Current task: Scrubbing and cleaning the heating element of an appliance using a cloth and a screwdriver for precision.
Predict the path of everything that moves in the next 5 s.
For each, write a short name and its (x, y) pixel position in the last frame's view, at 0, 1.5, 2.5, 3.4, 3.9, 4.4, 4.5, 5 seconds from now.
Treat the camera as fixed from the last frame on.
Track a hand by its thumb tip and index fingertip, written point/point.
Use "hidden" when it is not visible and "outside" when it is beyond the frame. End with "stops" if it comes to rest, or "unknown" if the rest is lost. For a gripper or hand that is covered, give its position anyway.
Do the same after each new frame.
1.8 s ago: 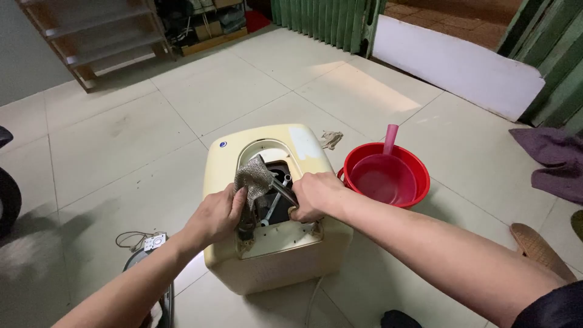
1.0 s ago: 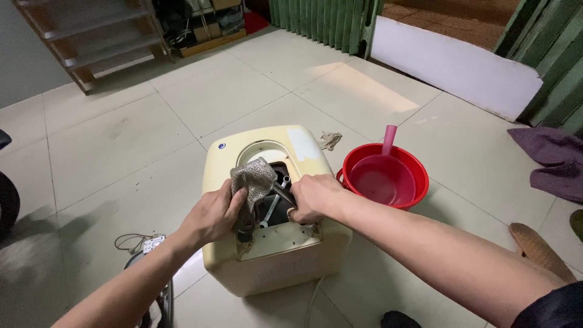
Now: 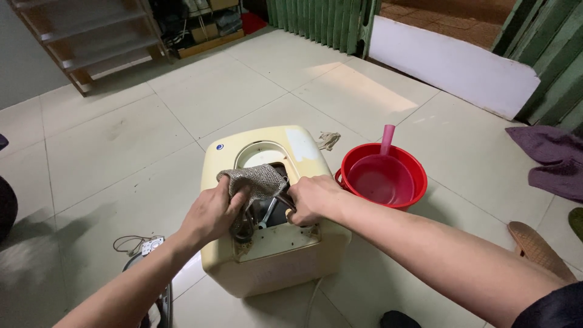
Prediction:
left hand: (245, 192)/(232, 195) (248, 200)/(238, 180) (261, 208)/(241, 185) (258, 207)/(240, 183) (259, 201)/(243, 183) (259, 203)/(242, 189) (258, 203)/(241, 189) (260, 199)/(247, 193)
right hand: (295, 216)/(303, 207) (296, 218)/(302, 207) (267, 201)/(265, 178) (268, 197)/(277, 192) (270, 204)/(276, 190) (270, 189)/(283, 196) (274, 190)/(285, 196) (268, 201)/(287, 194)

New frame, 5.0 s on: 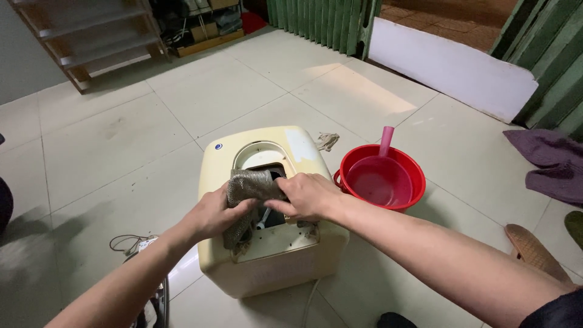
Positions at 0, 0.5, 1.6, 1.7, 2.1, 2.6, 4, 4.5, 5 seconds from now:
right hand: (267, 202)/(286, 195) (268, 212)/(283, 195) (268, 207)/(284, 196) (270, 209)/(285, 195) (276, 211)/(284, 195) stops

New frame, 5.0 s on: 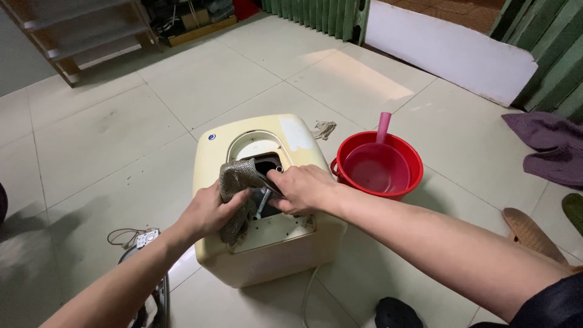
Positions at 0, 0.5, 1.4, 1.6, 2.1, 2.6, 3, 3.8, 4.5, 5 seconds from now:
right hand: (272, 202)/(281, 186) (272, 203)/(281, 185) (274, 206)/(280, 186) (272, 205)/(279, 186) (277, 206)/(280, 187) (276, 206)/(280, 187) (276, 207)/(279, 186) (275, 207)/(274, 184) (277, 204)/(276, 185) (258, 196)/(276, 186)

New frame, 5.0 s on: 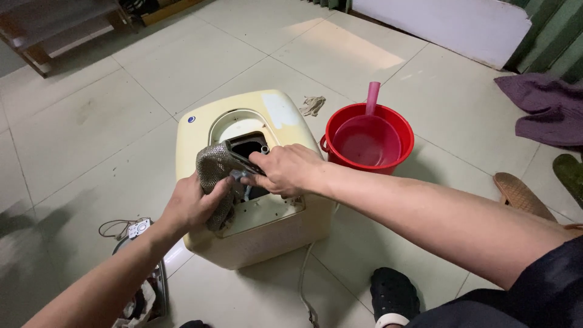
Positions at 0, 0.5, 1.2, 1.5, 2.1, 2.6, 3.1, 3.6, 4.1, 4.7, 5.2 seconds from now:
silver mesh scrubbing cloth: (214, 170) (213, 170) (214, 171) (214, 170) (215, 169) (217, 171) (213, 177) (212, 169) (212, 166) (208, 161) (208, 193)
metal heating element: (249, 165) (249, 168) (248, 169) (248, 165) (248, 165) (248, 164) (246, 163) (245, 157) (246, 157) (242, 155) (239, 159)
left hand: (233, 177)/(218, 183) (234, 175)/(218, 182) (234, 175)/(218, 183) (234, 175)/(218, 184) (227, 170)/(218, 192) (217, 165)/(212, 194) (223, 204)/(226, 191) (206, 157)/(202, 165) (214, 182)/(194, 184) (214, 166)/(201, 180) (226, 215)/(220, 198)
right hand: (241, 178)/(261, 166) (252, 161)/(261, 169) (253, 160)/(264, 164) (255, 160)/(263, 164) (257, 159)/(259, 159) (258, 159)/(260, 159) (256, 160)/(262, 164) (258, 155)/(265, 161) (258, 158)/(264, 159) (256, 155)/(263, 159) (255, 160)/(264, 163)

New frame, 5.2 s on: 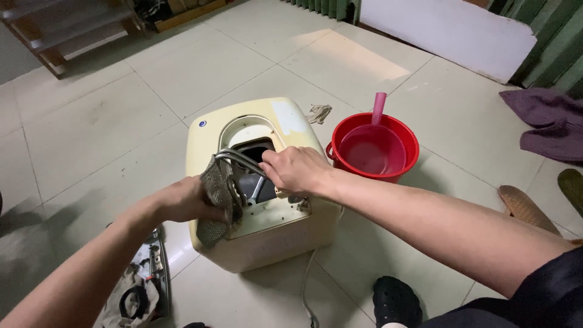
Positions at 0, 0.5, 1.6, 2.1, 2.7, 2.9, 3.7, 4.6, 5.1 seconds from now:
silver mesh scrubbing cloth: (217, 195) (221, 167) (229, 167) stops
left hand: (234, 217)/(228, 201) (227, 157)/(210, 172) (231, 167)/(224, 169) stops

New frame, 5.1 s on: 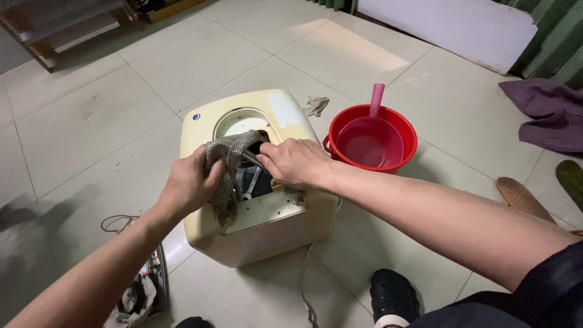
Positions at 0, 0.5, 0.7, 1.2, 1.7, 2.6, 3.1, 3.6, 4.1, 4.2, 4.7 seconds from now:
left hand: (223, 163)/(216, 163) (222, 162)/(217, 161) (223, 163)/(216, 163) (223, 163)/(215, 163) (216, 148)/(209, 168) (222, 161)/(211, 173) (223, 163)/(213, 182) (221, 162)/(214, 183) (220, 161)/(214, 183) (221, 162)/(214, 183) (222, 161)/(208, 184)

